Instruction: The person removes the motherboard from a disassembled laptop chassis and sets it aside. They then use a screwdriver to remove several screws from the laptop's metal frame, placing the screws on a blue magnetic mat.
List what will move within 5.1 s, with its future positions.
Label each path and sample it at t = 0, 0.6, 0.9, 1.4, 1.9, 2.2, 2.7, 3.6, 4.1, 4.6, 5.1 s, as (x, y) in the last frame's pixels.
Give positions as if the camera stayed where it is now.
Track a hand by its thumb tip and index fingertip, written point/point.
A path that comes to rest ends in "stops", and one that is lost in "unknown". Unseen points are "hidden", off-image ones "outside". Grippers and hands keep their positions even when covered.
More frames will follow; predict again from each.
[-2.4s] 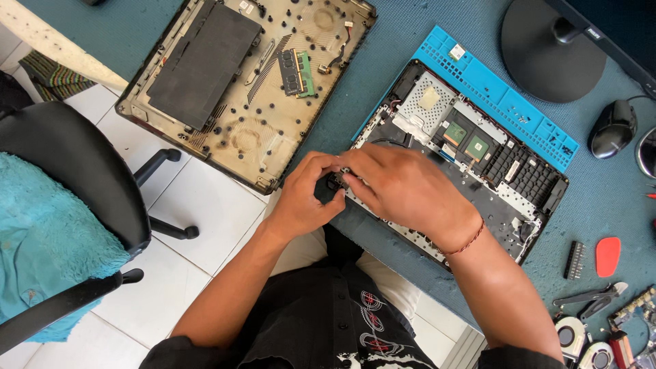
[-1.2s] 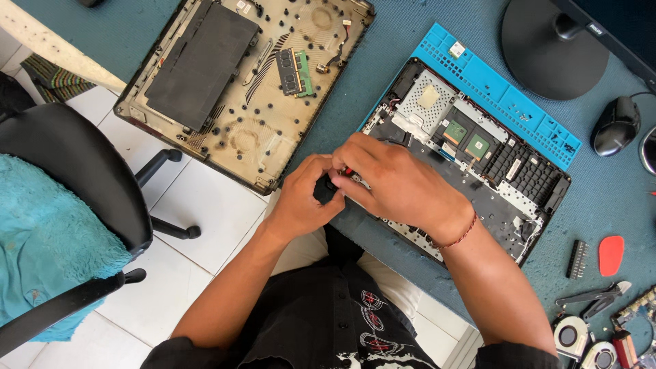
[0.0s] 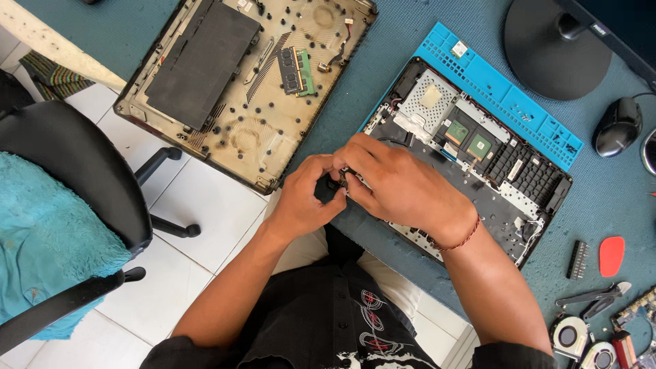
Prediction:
left hand: (346, 186)/(340, 166) (346, 187)/(342, 166) (345, 186)/(339, 168) (346, 186)/(341, 166) (347, 188)/(342, 164) (346, 187)/(344, 171) (343, 186)/(342, 172) (347, 189)/(351, 174) (347, 184)/(344, 174) (352, 186)/(352, 180) (349, 189)/(348, 179)
right hand: (344, 176)/(343, 170) (345, 178)/(342, 173) (344, 178)/(341, 173) (343, 174)/(339, 168) (340, 176)/(346, 172) (342, 179)/(342, 172) (340, 176)/(345, 173) (345, 178)/(348, 169) (348, 182)/(341, 173) (352, 187)/(338, 184) (354, 189)/(338, 190)

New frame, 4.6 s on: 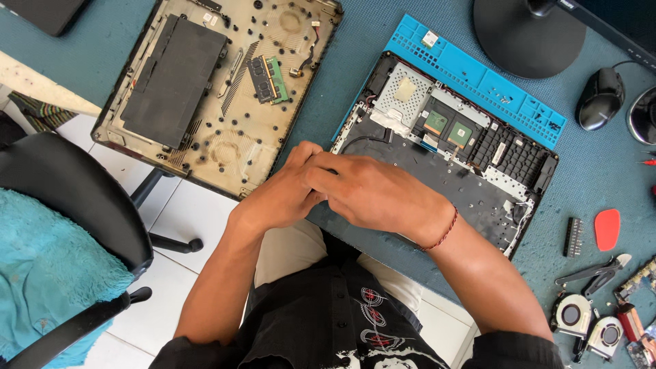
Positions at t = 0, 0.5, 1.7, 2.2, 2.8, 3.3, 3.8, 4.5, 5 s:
black and red screwdriver with brass collar: hidden hidden (322, 177) (356, 174) (448, 208) (475, 268) (501, 293) (521, 291) (522, 287)
left hand: (335, 187)/(333, 181) (332, 191)/(330, 180) (324, 196)/(323, 181) (326, 191)/(322, 188) (334, 190)/(335, 185) (447, 252)/(457, 242) (486, 267)/(493, 265) (508, 264)/(504, 264) (496, 260)/(499, 258)
right hand: (329, 189)/(314, 188) (332, 191)/(315, 194) (320, 178)/(319, 171) (336, 175)/(339, 157) (443, 205)/(455, 201) (466, 263)/(480, 265) (480, 288)/(492, 291) (505, 279)/(514, 273) (515, 277)/(515, 271)

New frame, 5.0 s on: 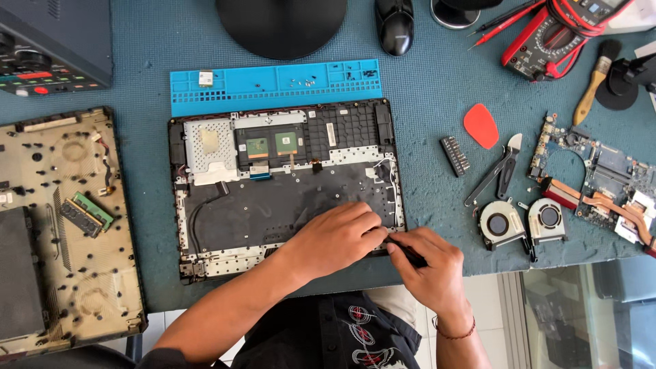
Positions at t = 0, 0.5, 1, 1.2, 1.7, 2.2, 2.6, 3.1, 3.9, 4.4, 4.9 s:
black and red screwdriver with brass collar: (404, 248) (399, 246) (388, 232) (383, 219) (390, 220) (406, 219) (412, 211) (414, 211) (412, 212) (401, 203) (400, 199)
left hand: (373, 235)/(372, 233) (378, 232)/(378, 230) (369, 219)/(376, 210) (354, 207)/(366, 197) (368, 217)/(377, 212) (384, 217)/(392, 212) (387, 216)/(395, 211) (392, 217)/(399, 214) (395, 211)/(400, 212) (386, 202)/(390, 202) (386, 200)/(390, 199)
right hand: (391, 244)/(390, 237) (387, 241)/(390, 236) (375, 224)/(378, 219) (375, 214)/(378, 207) (387, 215)/(387, 212) (402, 215)/(402, 214) (403, 213)/(403, 210) (406, 211)/(406, 212) (407, 209)/(407, 209) (399, 200)/(400, 198) (401, 198)/(396, 197)

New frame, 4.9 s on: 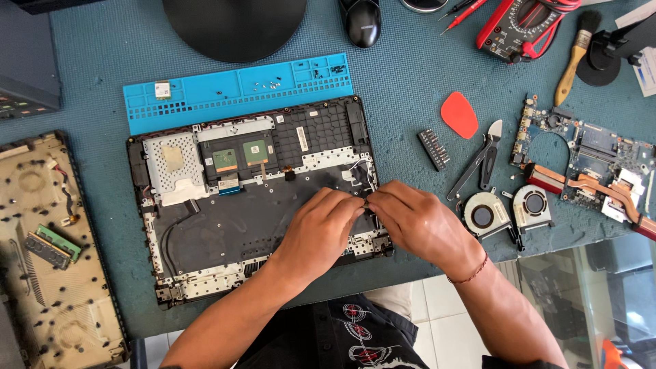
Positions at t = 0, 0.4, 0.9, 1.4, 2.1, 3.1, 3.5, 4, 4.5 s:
black and red screwdriver with brass collar: (375, 205) (373, 201) (375, 202) (380, 201) (381, 203) (372, 209) (371, 217) (380, 219) (382, 218)
left hand: (360, 207)/(364, 206) (356, 205)/(359, 203) (355, 205)/(357, 204) (354, 213)/(357, 205) (351, 210)/(355, 202) (355, 207)/(361, 203) (356, 214)/(362, 212) (357, 219)/(362, 219) (358, 218)/(361, 220)
right hand: (375, 204)/(370, 203) (367, 199)/(368, 198) (382, 182)/(388, 184) (347, 50)/(343, 55) (342, 52)/(359, 68) (367, 211)/(363, 206) (366, 216)/(371, 218) (369, 218)/(371, 220) (371, 217)/(375, 219)

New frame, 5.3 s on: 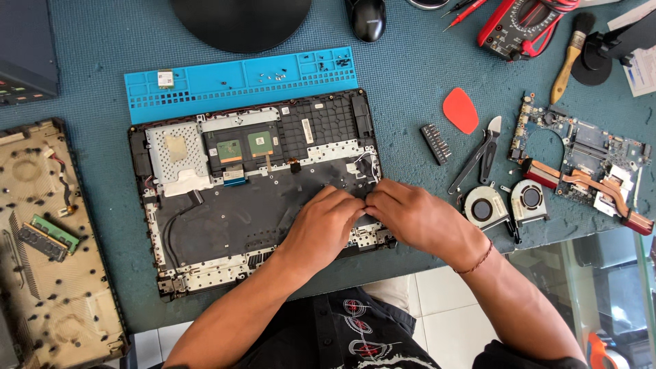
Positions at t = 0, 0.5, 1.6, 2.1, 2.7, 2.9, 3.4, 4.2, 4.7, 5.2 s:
black and red screwdriver with brass collar: (375, 210) (374, 213) (393, 207) (396, 208) (444, 204) (442, 199) (423, 204) (420, 198) stops
left hand: (362, 208)/(366, 208) (365, 212)/(366, 212) (353, 215)/(366, 206) (361, 212)/(370, 202) (372, 225)/(371, 220) (338, 236)/(336, 240) (373, 276)/(373, 247) (385, 255)/(381, 235) (382, 254)/(379, 235) (277, 251)/(264, 240)
right hand: (373, 207)/(375, 211) (372, 208)/(381, 214) (348, 49)/(345, 57) (362, 34)/(370, 51) (437, 212)/(444, 201) (442, 210)/(449, 197) (434, 217)/(439, 203) (396, 256)/(392, 232) (396, 257)/(389, 231) (386, 254)/(382, 232)

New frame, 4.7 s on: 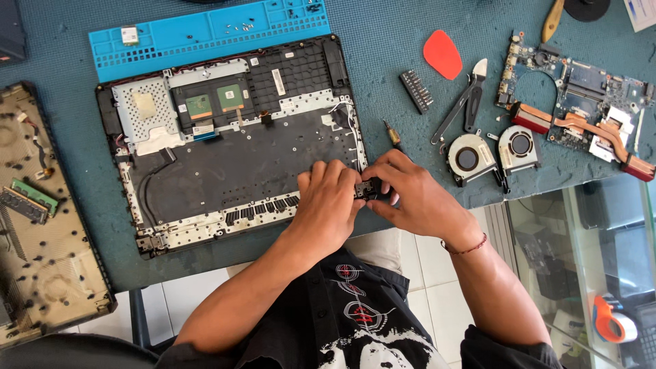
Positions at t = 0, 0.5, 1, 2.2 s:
left hand: (361, 204)/(356, 184) (242, 195)/(227, 184) (355, 199)/(347, 182) (357, 203)/(351, 191)

